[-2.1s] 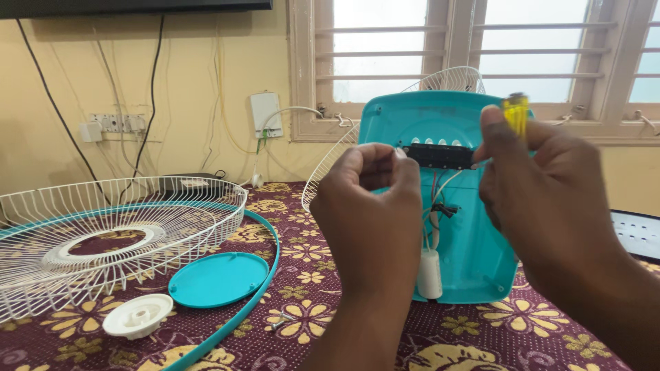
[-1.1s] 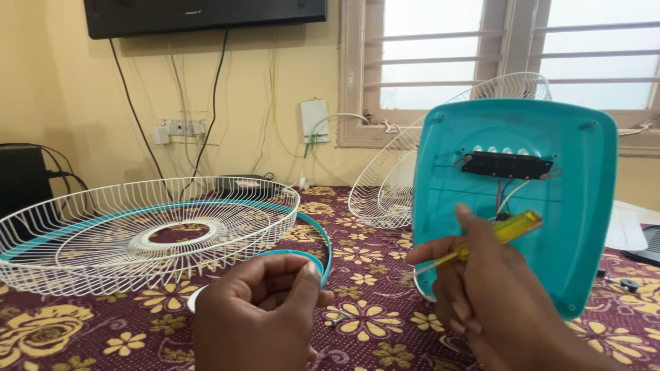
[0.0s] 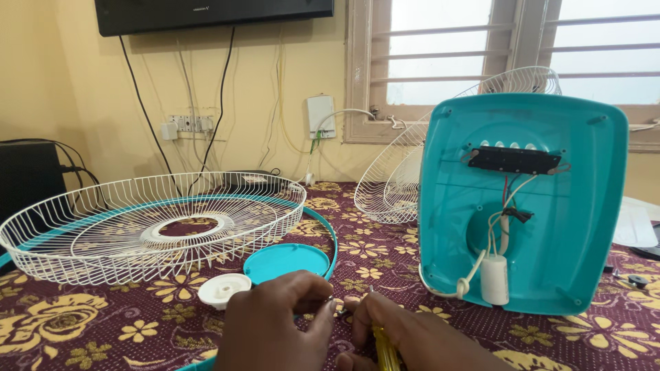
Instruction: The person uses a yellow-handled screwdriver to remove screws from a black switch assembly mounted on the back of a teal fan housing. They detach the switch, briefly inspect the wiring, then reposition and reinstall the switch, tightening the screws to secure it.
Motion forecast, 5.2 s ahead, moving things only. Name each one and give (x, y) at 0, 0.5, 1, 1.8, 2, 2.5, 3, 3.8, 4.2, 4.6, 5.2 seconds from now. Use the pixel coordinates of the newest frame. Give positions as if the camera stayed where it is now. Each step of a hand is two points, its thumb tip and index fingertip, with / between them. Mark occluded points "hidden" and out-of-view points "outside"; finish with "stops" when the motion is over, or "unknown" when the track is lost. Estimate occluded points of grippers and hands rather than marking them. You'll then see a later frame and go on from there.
yellow-handled screwdriver: (385, 348) (388, 348) (387, 345) (389, 344) (390, 343) (390, 344) (395, 341) (451, 321) (523, 328) (585, 350) (562, 351)
left hand: (334, 303)/(330, 293) (348, 323)/(359, 309) (352, 326)/(362, 309) (333, 323)/(333, 304) (336, 323)/(334, 323) (336, 324)/(337, 308) (347, 317)/(339, 281) (334, 278)/(277, 234) (327, 289)/(293, 244) (366, 270)/(338, 229) (502, 174)/(458, 151)
right hand: (344, 361)/(365, 339) (363, 359)/(364, 334) (371, 364)/(370, 336) (368, 365)/(371, 336) (368, 370)/(374, 337) (350, 358)/(374, 337) (354, 353)/(375, 337) (401, 305)/(406, 286) (542, 329)/(532, 301) (603, 345)/(589, 316) (593, 349)/(583, 323)

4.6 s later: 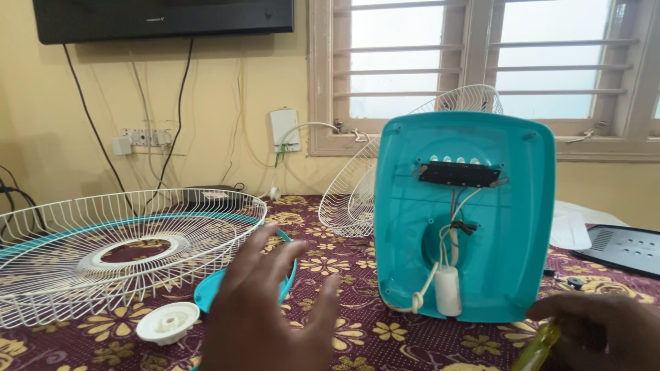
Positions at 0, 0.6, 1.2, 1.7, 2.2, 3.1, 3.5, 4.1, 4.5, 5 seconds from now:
yellow-handled screwdriver: (536, 348) (516, 351) (517, 346) stops
left hand: (329, 287)/(300, 247) (451, 190)/(412, 167) (453, 204)/(412, 169) (477, 219)/(414, 172) (472, 213)/(427, 183) (478, 222)/(445, 195) (477, 220)/(454, 200) (478, 221)/(464, 204) (482, 220)/(456, 191) (479, 225)/(459, 202)
right hand: (552, 342)/(539, 316) (543, 347)/(534, 323) (535, 229)/(549, 209) (496, 179)/(493, 181) (501, 169)/(495, 179) (507, 166)/(499, 177) (511, 165)/(501, 174) (511, 164)/(500, 172) (514, 163)/(500, 173) (516, 160)/(503, 172)

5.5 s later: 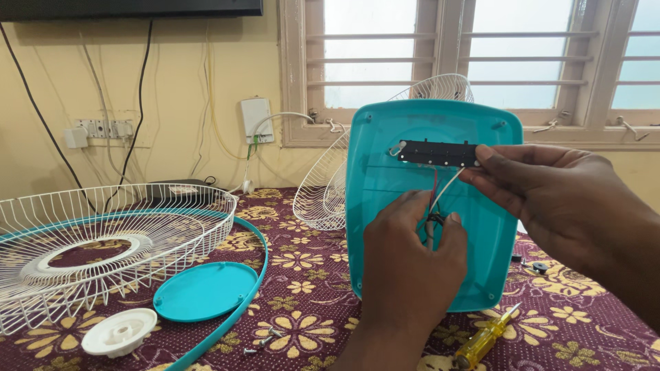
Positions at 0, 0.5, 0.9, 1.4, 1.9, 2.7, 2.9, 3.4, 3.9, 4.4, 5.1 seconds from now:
black push-button switch assembly: (438, 154) (450, 152) (466, 154) (495, 168) (528, 202) (530, 227) (530, 226) (524, 247) (471, 269) (462, 291) (472, 330)
white cylindrical capacitor: hidden hidden hidden hidden hidden (429, 269) (427, 264) (416, 265) (400, 270) (399, 307) (401, 303)
left hand: (457, 214)/(446, 213) (464, 218)/(414, 190) (466, 221)/(409, 190) (494, 238)/(415, 201) (468, 265)/(416, 224) (433, 288)/(412, 285) (430, 286)/(410, 283) (432, 268)/(400, 281) (418, 280)/(382, 292) (411, 299)/(376, 299) (405, 309)/(366, 313)
right hand: (493, 154)/(484, 166) (495, 155)/(475, 161) (530, 156)/(514, 171) (562, 180)/(548, 192) (579, 225)/(575, 228) (558, 262)/(545, 249) (549, 251)/(539, 237) (573, 251)/(560, 251) (503, 287)/(523, 283) (492, 329)/(510, 307) outside/(507, 347)

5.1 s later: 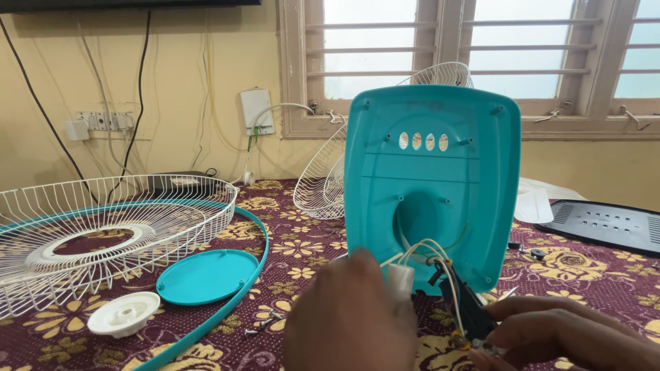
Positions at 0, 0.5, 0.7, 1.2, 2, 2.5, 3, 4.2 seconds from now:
yellow-handled screwdriver: (476, 325) (476, 325) (476, 325) (476, 324) (614, 266) (623, 300) (618, 299) (599, 294)
black push-button switch assembly: (469, 312) (502, 321) (502, 321) (502, 321) (502, 321) (507, 316) (520, 335) (515, 328)
white cylindrical capacitor: (399, 284) (406, 278) (408, 279) (404, 286) (392, 290) (384, 292) (384, 292) (410, 297)
left hand: (403, 291)/(365, 296) (408, 303)/(381, 296) (394, 292)/(383, 293) (383, 292)/(376, 298) (467, 292)/(412, 262) (517, 346)/(431, 263) (488, 311)/(427, 274) (405, 328)/(390, 295)
right hand: (513, 357)/(505, 330) (536, 307)/(526, 278) (515, 304)/(494, 270) (512, 322)/(488, 298) (609, 313)/(617, 303) (623, 313)/(629, 299) (610, 318)/(616, 296) (498, 348)/(513, 298)

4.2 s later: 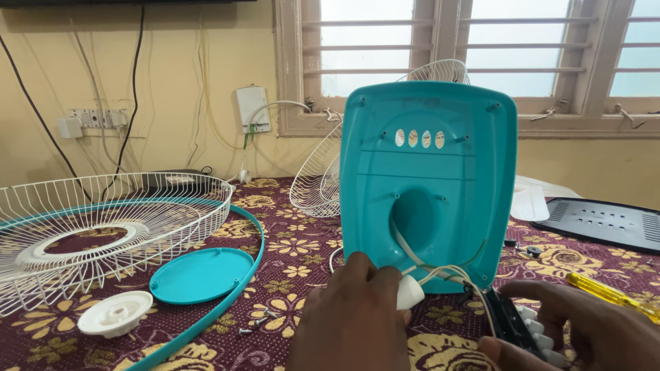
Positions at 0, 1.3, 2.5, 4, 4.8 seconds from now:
black push-button switch assembly: (513, 326) (496, 178) (455, 176) (441, 144) (434, 137)
white cylindrical capacitor: (407, 294) (399, 291) (391, 297) (411, 287) (428, 282)
left hand: (403, 325)/(388, 293) (410, 309)/(383, 286) (421, 178)/(410, 176) (418, 151)/(401, 142) (412, 134)/(394, 140)
right hand: (496, 345)/(511, 295) (527, 182)/(523, 189) (494, 178)/(490, 170) (490, 141)/(483, 141) (474, 135)/(483, 132)

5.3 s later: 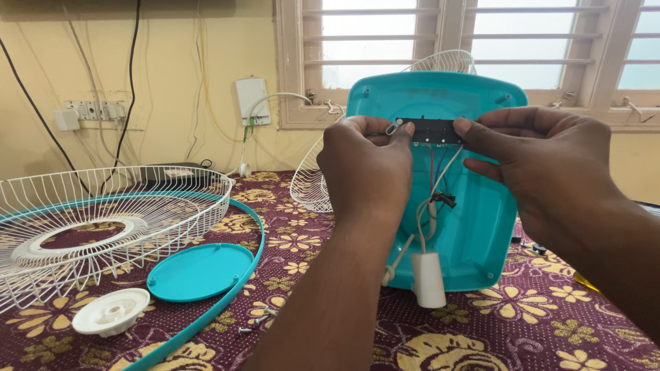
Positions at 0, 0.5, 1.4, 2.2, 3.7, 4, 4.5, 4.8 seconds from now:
white cylindrical capacitor: (428, 279) (428, 279) (430, 279) (430, 277) (424, 265) stops
left hand: (410, 126)/(395, 135) (409, 129)/(394, 135) (408, 131)/(393, 138) (406, 132)/(373, 125) (404, 134)/(382, 129) (402, 132)/(382, 131) stops
right hand: (468, 129)/(482, 126) (465, 128)/(481, 130) (464, 133)/(476, 135) (463, 136)/(472, 135) (460, 137)/(476, 126) stops

